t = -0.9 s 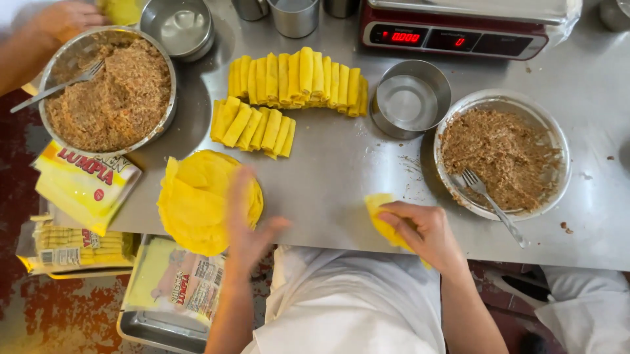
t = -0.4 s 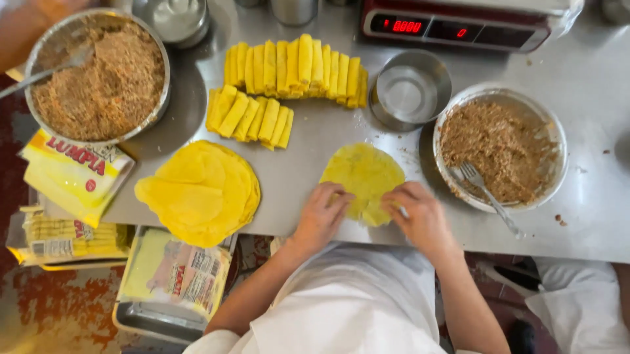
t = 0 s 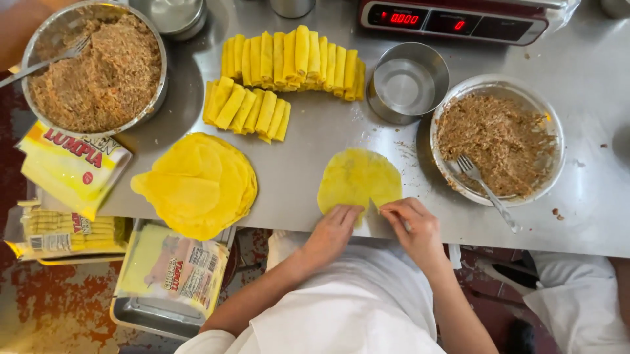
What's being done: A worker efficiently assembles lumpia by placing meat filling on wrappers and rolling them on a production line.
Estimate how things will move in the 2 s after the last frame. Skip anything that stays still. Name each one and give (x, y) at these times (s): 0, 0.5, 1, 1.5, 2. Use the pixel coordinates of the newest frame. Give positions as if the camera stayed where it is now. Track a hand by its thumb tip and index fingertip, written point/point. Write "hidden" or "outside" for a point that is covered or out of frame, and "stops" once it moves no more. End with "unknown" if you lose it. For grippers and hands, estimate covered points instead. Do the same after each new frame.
metal fork: (488, 192) (488, 192) (488, 192) (488, 194) (507, 192)
left hand: (352, 221)/(360, 207) (370, 235)/(369, 222) (368, 234)/(367, 214) (362, 232)/(363, 213) (361, 230)/(361, 215)
right hand: (381, 216)/(378, 214) (378, 123)/(393, 110) (352, 189)/(350, 158) (479, 208)/(491, 199) (529, 216)/(511, 196)

